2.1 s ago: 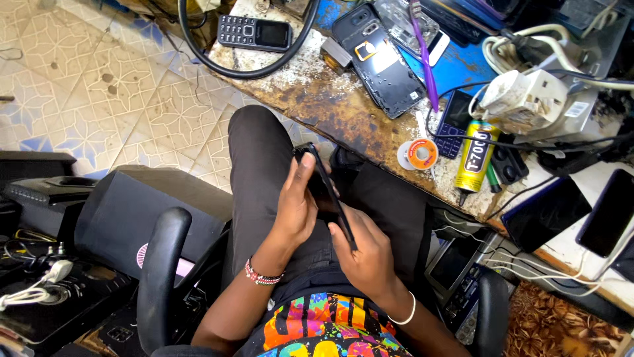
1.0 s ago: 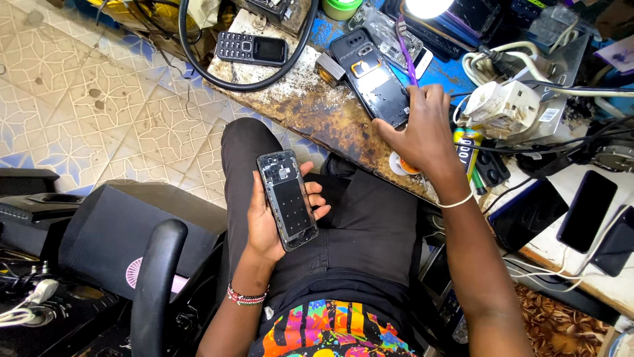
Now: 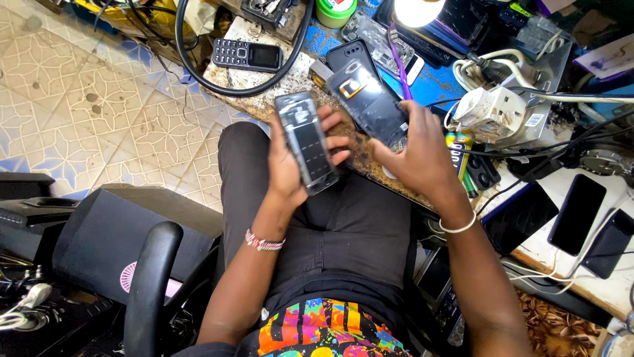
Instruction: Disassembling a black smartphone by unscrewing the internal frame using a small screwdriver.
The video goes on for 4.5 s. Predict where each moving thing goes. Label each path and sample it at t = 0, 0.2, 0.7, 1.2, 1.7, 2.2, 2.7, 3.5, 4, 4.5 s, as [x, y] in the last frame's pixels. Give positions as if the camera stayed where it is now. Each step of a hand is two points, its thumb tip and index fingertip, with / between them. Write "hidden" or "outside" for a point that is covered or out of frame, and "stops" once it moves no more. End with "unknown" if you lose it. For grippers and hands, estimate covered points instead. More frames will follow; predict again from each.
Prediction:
black smartphone with exposed internal frame: [306, 142] [277, 166] [273, 174] [278, 176] [273, 189] [235, 174] [249, 206] [284, 219] [265, 204] [300, 200]
black phone back cover with orange ribbon: [369, 102] [342, 131] [321, 135] [326, 127] stops
small green-handled screwdriver: hidden hidden hidden hidden hidden [340, 103] [371, 179] hidden hidden hidden
left hand: [271, 116]/[329, 107] [238, 143]/[299, 129] [233, 154]/[292, 140] [239, 155]/[299, 143] [239, 164]/[296, 153] [185, 157]/[258, 124] [189, 180]/[293, 150] [240, 190]/[320, 173] [221, 178]/[299, 161] [264, 174]/[332, 168]
right hand: [371, 143]/[401, 107] [351, 168]/[372, 124] [334, 163]/[350, 129] [333, 135]/[349, 105] outside [356, 103]/[343, 101] [409, 172]/[382, 177] outside [342, 14]/outside [414, 220]/[409, 210]

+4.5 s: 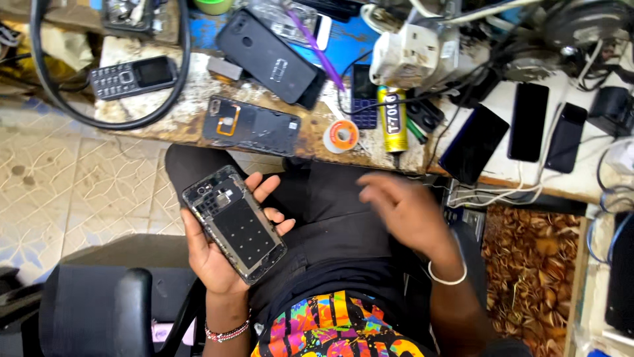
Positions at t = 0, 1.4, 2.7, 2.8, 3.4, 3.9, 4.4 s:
black smartphone with exposed internal frame: [234, 223] [224, 205] [217, 213] [219, 214] [223, 220] [233, 222] [238, 225]
small green-handled screwdriver: hidden [304, 157] [304, 173] [301, 174] [308, 184] [282, 232] [274, 234]
left hand: [182, 213]/[258, 176] [172, 197]/[238, 159] [158, 204]/[241, 160] [162, 206]/[240, 161] [166, 211]/[246, 164] [187, 205]/[247, 169] [196, 207]/[252, 174]
right hand: [367, 193]/[360, 184] [307, 156]/[307, 147] [309, 181]/[320, 172] [307, 179]/[314, 171] [312, 188]/[320, 178] [293, 238]/[296, 227] [284, 242]/[286, 232]

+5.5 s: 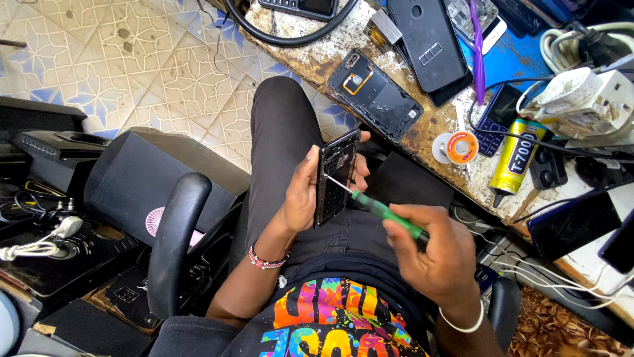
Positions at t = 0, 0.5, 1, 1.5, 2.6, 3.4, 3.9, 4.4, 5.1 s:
black smartphone with exposed internal frame: [336, 178] [335, 177] [335, 176] [335, 177] [329, 178] [328, 188] [331, 193] [333, 193] [336, 194]
small green-handled screwdriver: [380, 209] [380, 205] [381, 205] [381, 204] [415, 167] [423, 185] [422, 198] [415, 200] [401, 201]
left hand: [314, 148]/[365, 135] [314, 147]/[363, 134] [313, 150]/[362, 134] [314, 151]/[358, 135] [284, 129]/[367, 122] [286, 147]/[370, 139] [291, 138]/[372, 130] [296, 144]/[372, 134] [303, 145]/[375, 137]
right hand: [390, 226]/[396, 210] [387, 222]/[400, 207] [384, 222]/[400, 199] [390, 216]/[395, 206] [422, 176]/[434, 165] [427, 195]/[439, 189] [435, 214]/[445, 204] [425, 215]/[433, 210] [414, 217]/[421, 211]

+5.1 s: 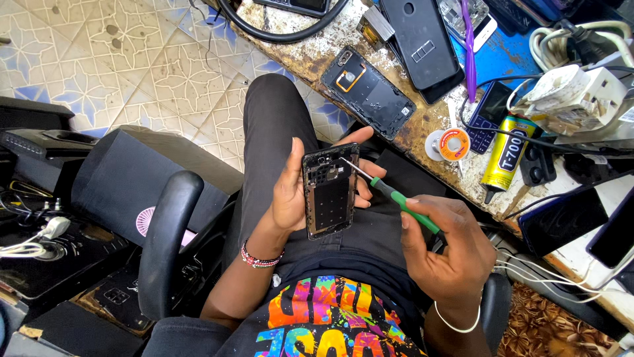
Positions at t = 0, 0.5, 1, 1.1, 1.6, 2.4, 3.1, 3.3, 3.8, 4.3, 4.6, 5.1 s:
black smartphone with exposed internal frame: [330, 190] [332, 187] [330, 185] [329, 186] [327, 187] [316, 180] [314, 177] [314, 181] [315, 183] stops
small green-handled screwdriver: [395, 196] [392, 195] [392, 195] [392, 192] [389, 193] [399, 135] [397, 156] [404, 166] [406, 173] [404, 183] [391, 195] [389, 194]
left hand: [296, 141]/[369, 133] [304, 153]/[364, 132] [307, 152]/[363, 131] [306, 154]/[362, 132] [311, 155]/[356, 133] [279, 131]/[347, 128] [264, 129]/[346, 116] [263, 131]/[352, 123] [265, 134]/[354, 127] [265, 137]/[348, 119] [270, 139]/[346, 122] [279, 159]/[348, 129]
right hand: [408, 212]/[414, 206] [424, 209]/[416, 228] [404, 213]/[412, 210] [403, 209]/[412, 187] [421, 194]/[404, 213] [402, 140]/[408, 130] [408, 163]/[410, 153] [418, 172]/[419, 163] [415, 177]/[419, 168] [413, 193]/[419, 180] [402, 204]/[406, 201] [415, 197]/[407, 214]

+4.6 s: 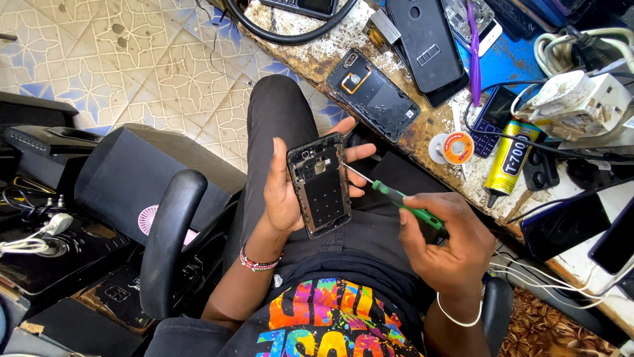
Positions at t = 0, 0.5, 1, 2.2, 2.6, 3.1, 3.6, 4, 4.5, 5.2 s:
black smartphone with exposed internal frame: [319, 185] [323, 185] [325, 185] [325, 182] [316, 180] [319, 170] [315, 175] [317, 180] [315, 177] [301, 158]
small green-handled screwdriver: [395, 196] [393, 196] [395, 194] [394, 188] [420, 137] [417, 137] [414, 173] [414, 187] [411, 186] [354, 242]
left hand: [276, 139]/[351, 124] [285, 159]/[353, 131] [293, 156]/[357, 130] [296, 144]/[353, 122] [283, 137]/[346, 129] [279, 127]/[356, 131] [262, 132]/[359, 129] [262, 140]/[361, 136] [269, 135]/[349, 123] [261, 126]/[338, 125]
right hand: [406, 205]/[410, 203] [419, 199]/[411, 216] [424, 199]/[424, 223] [404, 191]/[404, 181] [423, 145]/[432, 134] [418, 145]/[429, 135] [419, 185]/[432, 176] [420, 194]/[434, 187] [419, 200]/[431, 191] [364, 255]/[366, 246]

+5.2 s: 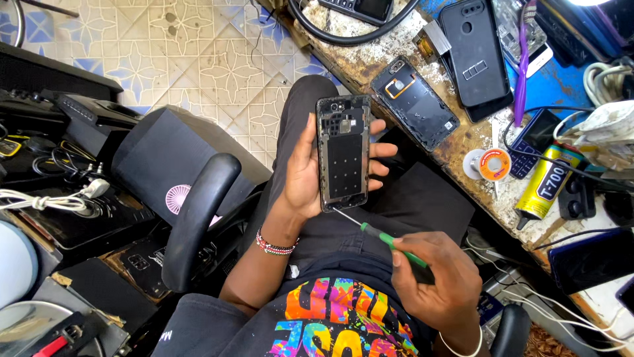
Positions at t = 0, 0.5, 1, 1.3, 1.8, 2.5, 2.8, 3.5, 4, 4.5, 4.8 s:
black smartphone with exposed internal frame: [343, 152] [344, 149] [339, 145] [337, 144] [341, 145] [341, 143] [343, 144] [364, 128] [364, 136] [369, 148] [356, 139]
small green-handled screwdriver: [386, 239] [379, 234] [376, 230] [377, 229] [379, 228] [452, 151] [449, 148] [452, 154] [458, 171] [465, 184] [443, 209]
left hand: [310, 116]/[382, 125] [311, 117]/[382, 128] [306, 117]/[375, 122] [306, 119]/[372, 121] [312, 121]/[375, 124] [309, 114]/[376, 120] [312, 117]/[385, 131] [329, 103]/[405, 110] [324, 110]/[415, 118] [329, 123]/[413, 130] [314, 112]/[401, 118]
right hand: [395, 253]/[398, 245] [387, 245]/[389, 239] [385, 250]/[387, 233] [384, 244]/[393, 230] [384, 240]/[391, 229] [457, 156]/[467, 148] [450, 152]/[460, 145] [459, 164]/[468, 156] [467, 181]/[481, 175] [478, 188]/[484, 185] [452, 217]/[462, 210]

